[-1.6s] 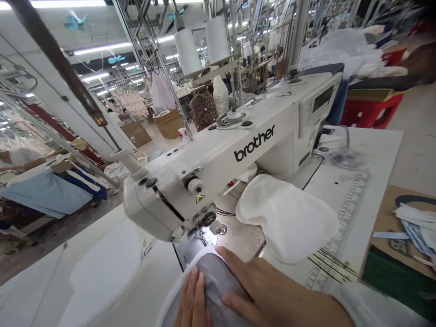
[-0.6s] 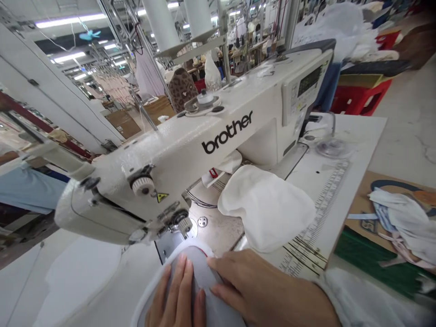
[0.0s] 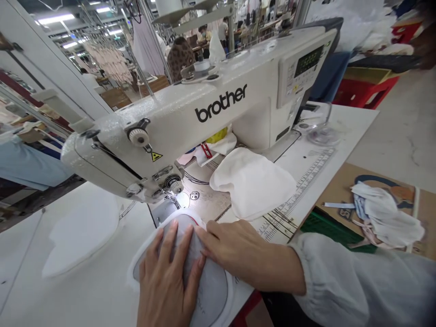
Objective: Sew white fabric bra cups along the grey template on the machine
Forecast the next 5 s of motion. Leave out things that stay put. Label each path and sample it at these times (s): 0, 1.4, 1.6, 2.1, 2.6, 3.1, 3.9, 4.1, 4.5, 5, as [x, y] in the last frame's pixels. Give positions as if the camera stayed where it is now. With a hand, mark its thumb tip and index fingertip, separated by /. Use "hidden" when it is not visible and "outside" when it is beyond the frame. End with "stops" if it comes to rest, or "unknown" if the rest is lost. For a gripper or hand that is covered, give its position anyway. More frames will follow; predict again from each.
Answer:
grey bra cup template: [187, 271] [159, 231] [159, 229] [157, 228] [149, 229] [141, 228] [133, 236] [135, 240] [141, 240] [148, 244]
white fabric bra cup piece: [185, 272] [159, 234] [159, 231] [157, 231] [151, 230] [144, 229] [137, 236] [140, 240] [144, 240] [151, 243]
left hand: [195, 256]/[191, 227] [170, 217]/[162, 210] [171, 218]/[163, 213] [170, 218]/[162, 215] [171, 224]/[178, 213] [169, 219]/[175, 212] [166, 222]/[174, 211] [168, 220]/[174, 210] [167, 225]/[175, 210] [170, 223]/[171, 207]
right hand: [207, 247]/[199, 233] [187, 232]/[183, 219] [188, 233]/[187, 222] [185, 231]/[185, 224] [185, 225]/[187, 224] [185, 225]/[187, 221] [187, 223]/[188, 221] [186, 224]/[188, 218] [188, 221]/[189, 222] [190, 221]/[193, 222]

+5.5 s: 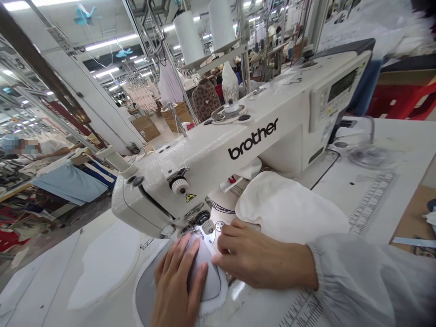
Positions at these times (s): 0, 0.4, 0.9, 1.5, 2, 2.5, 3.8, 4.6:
grey bra cup template: [174, 280] [169, 276] [163, 278] [158, 279] [163, 284] [170, 287] [191, 294] [200, 291]
white fabric bra cup piece: [177, 282] [173, 278] [168, 279] [162, 281] [166, 285] [172, 288] [192, 295] [201, 293]
left hand: [198, 265]/[198, 242] [193, 251]/[189, 235] [197, 259]/[202, 250] [192, 258]/[202, 248] [188, 260]/[201, 243] [189, 260]/[198, 241] [198, 260]/[198, 241] [203, 261]/[198, 240]
right hand: [221, 263]/[227, 266] [222, 252]/[225, 258] [219, 254]/[222, 257] [220, 253]/[222, 258] [218, 254]/[225, 258] [217, 255]/[224, 257] [224, 273]/[232, 265] [232, 260]/[233, 272]

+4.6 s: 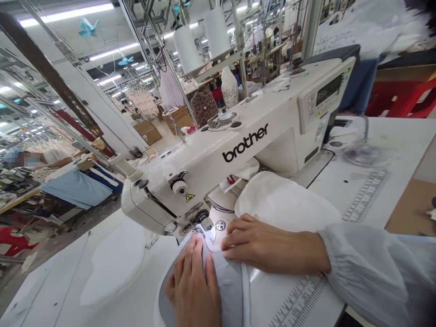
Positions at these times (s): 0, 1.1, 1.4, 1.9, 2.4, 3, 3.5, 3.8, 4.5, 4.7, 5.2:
grey bra cup template: [202, 286] [195, 273] [193, 270] [188, 267] [187, 264] [183, 261] [182, 253] [182, 253] [178, 248] [176, 246] [170, 250]
white fabric bra cup piece: [203, 287] [197, 275] [194, 272] [191, 268] [190, 265] [186, 263] [185, 255] [185, 255] [181, 250] [179, 248] [174, 252]
left hand: [205, 258]/[200, 238] [199, 242]/[197, 234] [197, 241]/[195, 233] [194, 239]/[196, 234] [196, 240]/[196, 239] [196, 242]/[197, 238] [196, 240]/[195, 241] [198, 243]/[195, 235] [197, 237]/[189, 252] [195, 243]/[197, 240] [193, 248]/[199, 239]
right hand: [231, 255]/[232, 267] [224, 241]/[224, 246] [224, 242]/[224, 247] [224, 246]/[224, 250] [220, 253]/[216, 250] [220, 253]/[227, 258] [219, 255]/[216, 257] [220, 248]/[219, 251] [220, 247]/[220, 251] [218, 246]/[220, 250] [217, 247]/[214, 247]

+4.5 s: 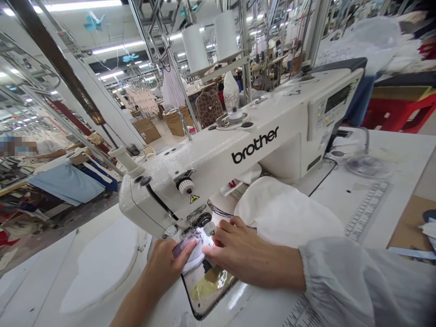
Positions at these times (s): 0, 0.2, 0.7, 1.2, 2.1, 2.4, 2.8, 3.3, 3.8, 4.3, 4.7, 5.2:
grey bra cup template: [174, 252] [172, 250] [166, 253] [161, 257] [157, 270] [156, 273] [156, 280] [157, 287] [165, 291] [169, 292] stops
white fabric bra cup piece: [177, 254] [175, 252] [169, 257] [164, 262] [160, 278] [158, 280] [159, 288] [160, 294] [170, 297] [175, 303] [174, 304] [174, 308]
left hand: [194, 241]/[185, 257] [191, 248]/[194, 244] [190, 252]/[197, 243] [190, 252]/[198, 243] [190, 257]/[200, 245] [190, 259]/[199, 243] [193, 258]/[197, 243] [194, 261]/[199, 244] [196, 259]/[198, 243] [191, 251]/[195, 238] [192, 249]/[194, 237] [190, 246]/[191, 234]
right hand: [219, 253]/[218, 257] [217, 252]/[218, 257] [216, 252]/[212, 253] [217, 250]/[211, 252] [221, 250]/[211, 256] [221, 249]/[210, 254] [224, 246]/[213, 252] [221, 250]/[213, 258] [220, 251]/[216, 259] [217, 250]/[220, 257] [218, 253]/[220, 258] [236, 280]/[228, 288]

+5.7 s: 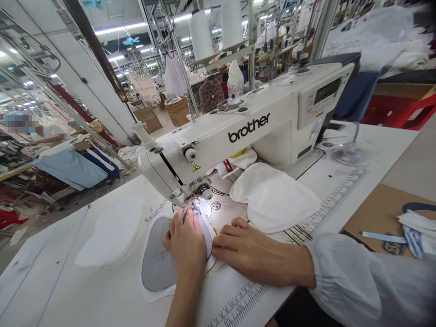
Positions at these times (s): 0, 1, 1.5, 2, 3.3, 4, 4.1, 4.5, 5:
grey bra cup template: [172, 253] [178, 246] [148, 244] [92, 240] stops
white fabric bra cup piece: [175, 258] [180, 251] [180, 251] [178, 240] [168, 231] [166, 237] [166, 237] [170, 233] [171, 237]
left hand: [190, 217]/[190, 209] [154, 239]/[150, 235] unknown
right hand: [223, 250]/[219, 257] [222, 255]/[219, 260] [221, 254]/[220, 260] [220, 255]/[222, 259] [210, 220]/[212, 228] [211, 212]/[209, 218] stops

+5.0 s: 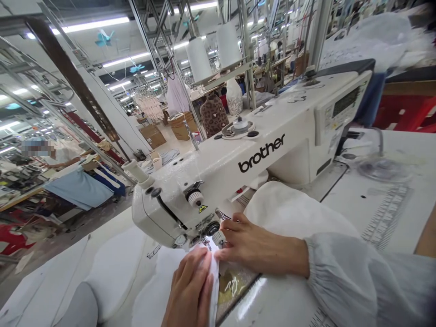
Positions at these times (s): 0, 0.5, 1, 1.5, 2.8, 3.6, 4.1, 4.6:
white fabric bra cup piece: [176, 290] [179, 291] [182, 296] [191, 300] [191, 292] [188, 291] [187, 300] outside
left hand: [207, 277]/[212, 256] [208, 268]/[209, 250] [210, 281]/[211, 257] [211, 277]/[210, 253] [205, 273]/[206, 249] [205, 266]/[205, 248] [206, 267]/[204, 249] outside
right hand: [225, 253]/[223, 257] [226, 246]/[221, 253] [228, 267]/[231, 272] [230, 262]/[229, 269] [232, 274]/[237, 277] [228, 268]/[233, 272] [230, 269]/[234, 276] outside

